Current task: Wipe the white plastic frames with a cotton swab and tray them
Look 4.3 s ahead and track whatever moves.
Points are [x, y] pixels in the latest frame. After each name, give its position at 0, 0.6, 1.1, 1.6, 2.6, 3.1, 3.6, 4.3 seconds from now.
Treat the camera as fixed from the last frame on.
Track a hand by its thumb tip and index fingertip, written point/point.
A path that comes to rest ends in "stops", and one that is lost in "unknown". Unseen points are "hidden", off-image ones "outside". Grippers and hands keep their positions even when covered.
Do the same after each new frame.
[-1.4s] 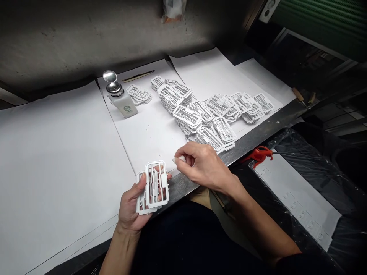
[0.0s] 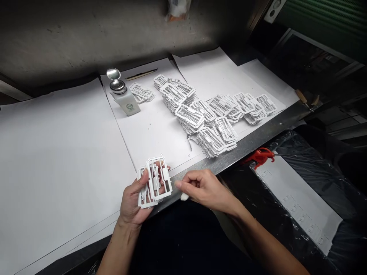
stack of white plastic frames: [154, 183] [163, 181] [161, 182] [175, 174] [131, 200] [119, 202] [103, 216] [130, 202]
white cotton swab: [185, 196] [185, 200] [200, 191] [214, 182] [109, 85] [112, 92] [115, 100] [142, 168]
single white plastic frame: hidden hidden [211, 139] [203, 149] [143, 186] [127, 190] [105, 206] [133, 193]
left hand: [150, 171]/[160, 165] [165, 165]/[168, 162] [168, 169]/[171, 158] [186, 163]/[183, 154] [134, 185]/[139, 172] [114, 188]/[129, 179] [86, 201]/[109, 189] [122, 183]/[139, 176]
right hand: [176, 191]/[179, 198] [174, 204]/[178, 195] [218, 150]/[217, 150] [216, 168]/[212, 168] [113, 82]/[115, 86] unknown

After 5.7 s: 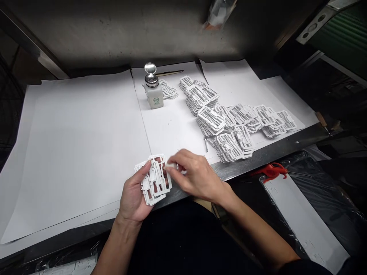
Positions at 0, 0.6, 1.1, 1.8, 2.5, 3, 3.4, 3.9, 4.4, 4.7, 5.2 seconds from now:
stack of white plastic frames: [152, 181] [149, 177] [149, 181] [156, 182] [155, 179] [153, 176] [152, 176] [152, 177] [160, 174] [164, 173] [169, 174]
white cotton swab: [170, 166] [176, 182] [178, 193] [183, 160] [175, 167] [163, 192] [170, 188] [174, 200] [179, 200] [217, 169] [216, 173]
single white plastic frame: [160, 174] [158, 171] [166, 175] [157, 180] [161, 177] [161, 173] [161, 173] [160, 174] [168, 173] hidden hidden
left hand: [152, 163]/[161, 158] [148, 160]/[158, 156] [153, 161]/[160, 158] [149, 164]/[165, 160] [151, 165]/[160, 159] [153, 162]/[161, 158] [152, 163]/[160, 158] [147, 164]/[157, 157] [147, 156]/[160, 152] [162, 157]/[168, 150] [172, 162]/[176, 156]
right hand: [171, 167]/[168, 165] [179, 185]/[176, 182] [175, 186]/[178, 194] [181, 163]/[177, 157] [174, 170]/[170, 168] [167, 197]/[161, 193] [172, 192]/[166, 187] [168, 202]/[169, 201] [177, 187]/[182, 194] [216, 166]/[214, 161] [237, 157]/[237, 156]

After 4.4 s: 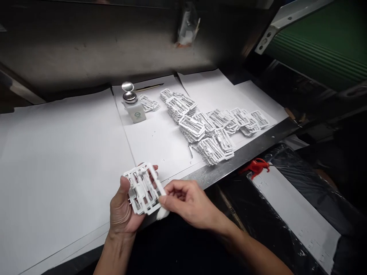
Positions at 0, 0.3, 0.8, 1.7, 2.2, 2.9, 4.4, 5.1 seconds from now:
stack of white plastic frames: [143, 189] [148, 187] [154, 187] [166, 186] [150, 199] [147, 196] [142, 194] [138, 187]
white cotton swab: [162, 213] [200, 175] [198, 179] [195, 189] [166, 164] [164, 176] [147, 202] [174, 182]
single white plastic frame: hidden hidden [211, 149] [189, 164] [159, 192] [154, 189] [150, 183] [165, 168]
left hand: [127, 174]/[143, 167] [144, 172]/[152, 163] [156, 175]/[161, 168] [169, 175]/[174, 168] [148, 183]/[160, 179] [142, 180]/[155, 175] [140, 179]/[152, 172] [152, 177]/[147, 168]
right hand: [159, 200]/[165, 207] [198, 172]/[196, 167] [218, 160]/[219, 159] [196, 177]/[196, 181] [166, 166]/[163, 161] [165, 178]/[162, 176] [156, 205]/[149, 205] [177, 177]/[177, 182]

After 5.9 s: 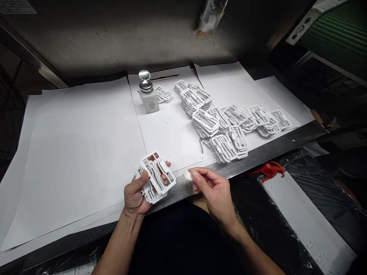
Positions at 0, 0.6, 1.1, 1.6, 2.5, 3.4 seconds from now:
stack of white plastic frames: [151, 182] [154, 181] [158, 186] [157, 185] [156, 184] [103, 198]
white cotton swab: [188, 176] [174, 182] [163, 154] [168, 159] [174, 159] [162, 208]
single white plastic frame: [159, 173] [157, 176] [161, 183] [161, 181] [161, 178] hidden
left hand: [147, 171]/[154, 156] [143, 170]/[157, 159] [148, 171]/[164, 164] [149, 170]/[164, 163] [150, 168]/[163, 164] [118, 193]/[108, 179]
right hand: [192, 175]/[188, 173] [178, 189]/[172, 180] [168, 159]/[160, 155] [175, 158]/[169, 157] [179, 161]/[174, 159] [167, 206]/[167, 208]

